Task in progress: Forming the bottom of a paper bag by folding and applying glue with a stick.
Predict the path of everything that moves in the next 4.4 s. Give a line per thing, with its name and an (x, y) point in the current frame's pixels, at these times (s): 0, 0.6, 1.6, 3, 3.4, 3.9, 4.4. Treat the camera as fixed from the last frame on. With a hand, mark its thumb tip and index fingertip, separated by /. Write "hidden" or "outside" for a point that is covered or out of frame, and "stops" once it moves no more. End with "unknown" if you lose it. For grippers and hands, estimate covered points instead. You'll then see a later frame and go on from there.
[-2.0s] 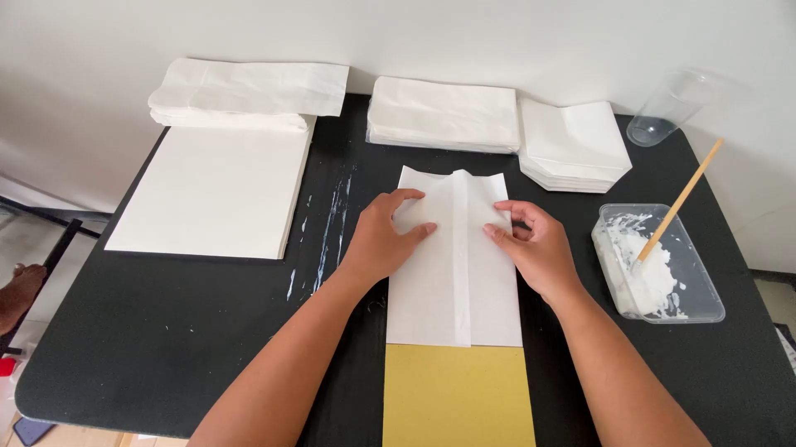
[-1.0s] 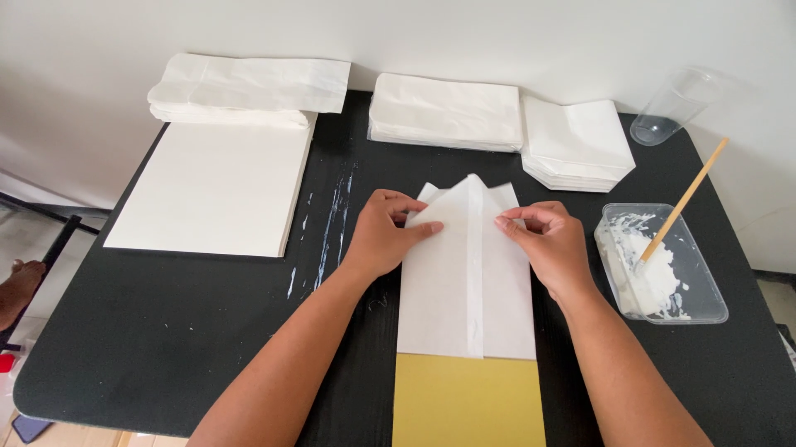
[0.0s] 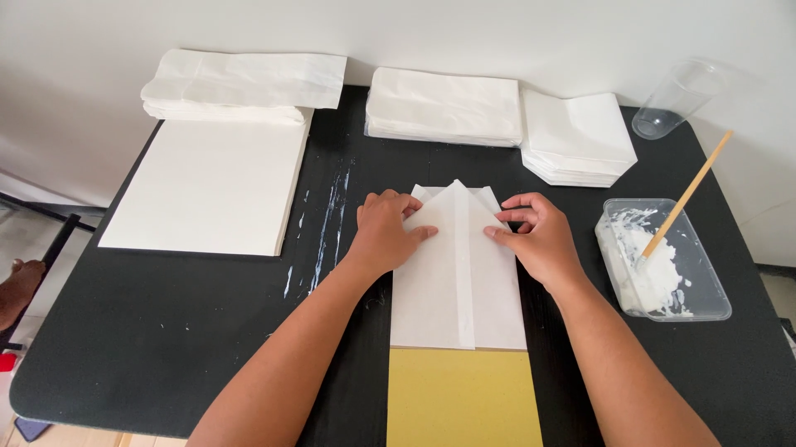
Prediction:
white paper bag: (456, 264) (459, 269) (455, 276) (448, 283) stops
yellow cardboard template: (461, 399) (464, 401) (457, 405) (451, 409) (447, 410) (446, 409) (453, 413)
left hand: (428, 232)/(418, 210) (428, 239)/(421, 207) (437, 255)/(424, 218) (415, 215)/(420, 209) (416, 204)/(418, 204) (411, 186)/(409, 181) (423, 209)/(428, 197)
right hand: (491, 234)/(503, 208) (487, 240)/(498, 212) (476, 252)/(484, 217) (490, 272)/(497, 200) (486, 213)/(484, 205) (504, 211)/(505, 206) (495, 210)/(493, 191)

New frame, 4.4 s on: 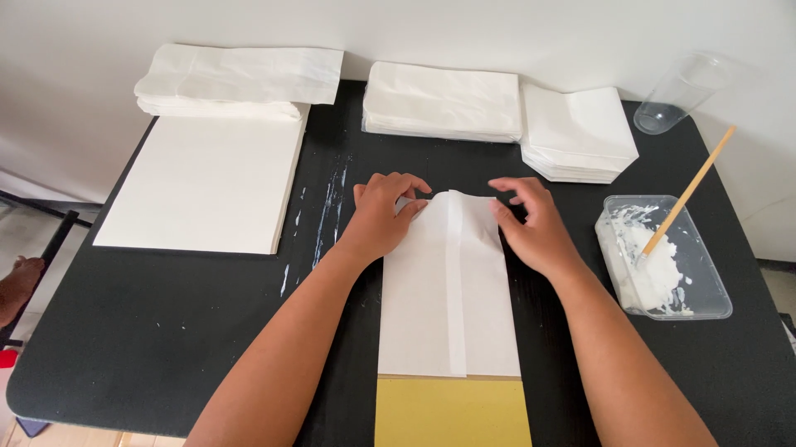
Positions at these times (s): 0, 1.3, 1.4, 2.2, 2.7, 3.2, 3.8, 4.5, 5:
left hand: (421, 207)/(427, 194) (428, 237)/(412, 194) (419, 228)/(398, 189) (438, 247)/(436, 217) (435, 242)/(431, 212) (438, 242)/(437, 212) (437, 239)/(433, 202) (447, 259)/(447, 232) (461, 251)/(445, 241)
right hand: (495, 207)/(493, 189) (459, 284)/(467, 240) (460, 282)/(472, 237) (468, 243)/(468, 216) (468, 246)/(471, 215) (470, 242)/(472, 212) (474, 242)/(482, 212) (482, 266)/(478, 250) (488, 255)/(488, 257)

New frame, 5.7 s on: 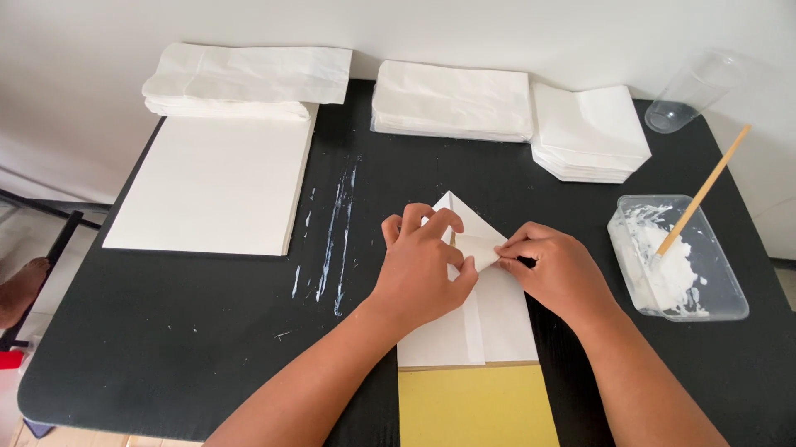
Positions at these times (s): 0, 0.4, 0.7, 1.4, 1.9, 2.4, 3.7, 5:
white paper bag: (464, 281) (470, 287) (469, 290) (467, 291) (466, 292) (467, 293) (470, 257) (462, 260)
yellow cardboard template: (475, 407) (497, 411) (502, 412) (502, 410) (502, 407) (498, 411) (459, 387) (467, 393)
left hand: (470, 268)/(459, 275) (477, 313)/(461, 294) (477, 319)/(458, 298) (449, 291)/(450, 274) (435, 264)/(445, 263) (434, 282)/(445, 265) (449, 258)/(465, 253) (424, 257)/(435, 228)
right hand: (500, 261)/(500, 264) (493, 271)/(500, 264) (486, 285)/(473, 263) (478, 282)/(466, 252) (475, 292)/(469, 252) (479, 294)/(473, 254) (471, 289)/(468, 252) (441, 257)/(449, 253)

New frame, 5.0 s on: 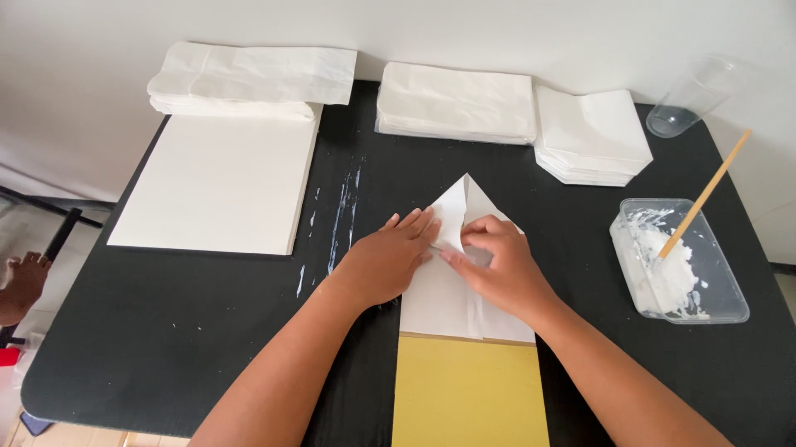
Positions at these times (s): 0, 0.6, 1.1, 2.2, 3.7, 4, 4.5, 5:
white paper bag: (466, 261) (466, 261) (469, 261) (473, 269) (475, 267) (477, 266) (481, 272) (483, 270)
yellow cardboard template: (470, 392) (472, 390) (471, 391) (467, 396) (484, 398) (487, 401) (479, 405) (481, 404)
left hand: (428, 257)/(439, 228) (446, 274)/(447, 231) (461, 286)/(460, 234) (482, 313)/(476, 247) (460, 280)/(468, 251) (465, 268)/(476, 246) (472, 294)/(483, 275) (480, 318)/(483, 281)
right hand: (446, 258)/(453, 253) (458, 238)/(459, 258) (481, 262)/(463, 255) (507, 270)/(504, 227) (484, 283)/(480, 276) (491, 278)/(489, 279) (490, 302)/(491, 302) (504, 297)/(498, 291)

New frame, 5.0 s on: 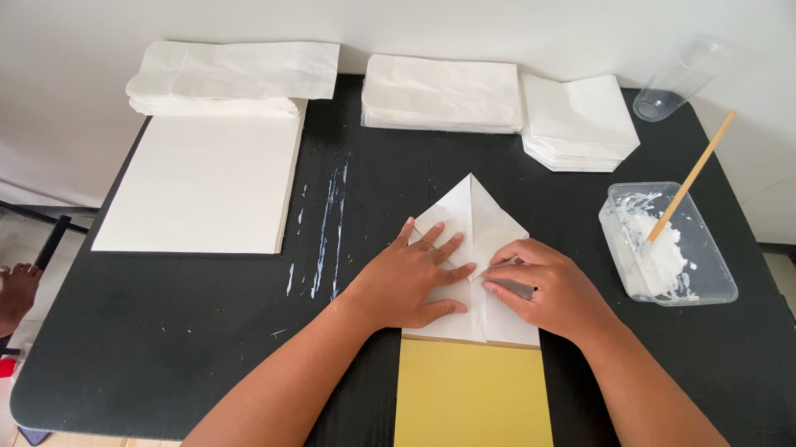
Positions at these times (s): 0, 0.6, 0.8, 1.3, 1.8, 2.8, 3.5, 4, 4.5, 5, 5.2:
left hand: (470, 309)/(472, 272) (468, 309)/(465, 266) (466, 309)/(464, 265) (460, 278)/(468, 257) (454, 272)/(468, 261) (467, 309)/(472, 279) (453, 282)/(462, 261) (477, 324)/(474, 261) (478, 337)/(473, 263) (479, 344)/(480, 275) (479, 347)/(479, 276)
right hand: (493, 287)/(487, 281) (476, 297)/(470, 285) (477, 298)/(477, 292) (481, 278)/(483, 271) (477, 277)/(471, 271) (479, 297)/(475, 281) (483, 294)/(473, 277) (481, 299)/(475, 274) (494, 271)/(476, 248) (434, 219)/(419, 198) (446, 196)/(433, 178)

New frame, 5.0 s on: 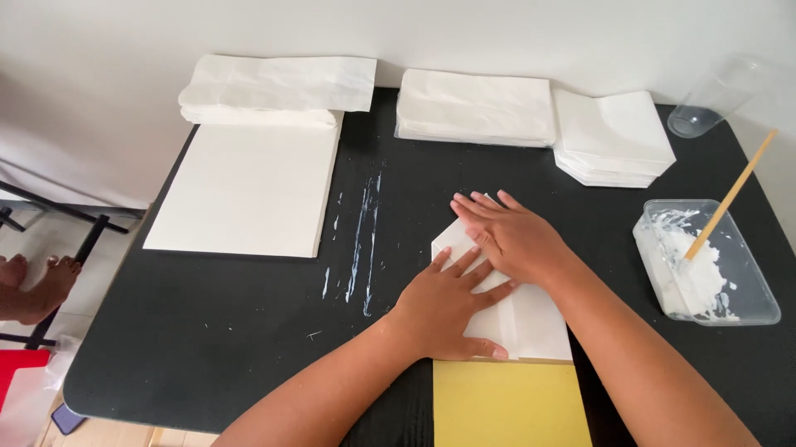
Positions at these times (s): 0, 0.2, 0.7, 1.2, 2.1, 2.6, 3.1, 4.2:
yellow cardboard template: (509, 405) (508, 406) (491, 410) (505, 420) (507, 418) (507, 424) (508, 421) (509, 409)
left hand: (515, 355)/(515, 286) (515, 358)/(513, 288) (513, 356)/(512, 297) (507, 363)/(504, 302) (484, 277)/(498, 242) (523, 271)/(524, 240) (530, 265)/(520, 219) (516, 348)/(512, 285)
right hand: (468, 229)/(452, 208) (480, 207)/(466, 189) (528, 287)/(510, 259) (519, 293)/(505, 258) (506, 347)/(495, 301) (529, 294)/(521, 263) (536, 285)/(522, 264) (447, 248)/(424, 237)

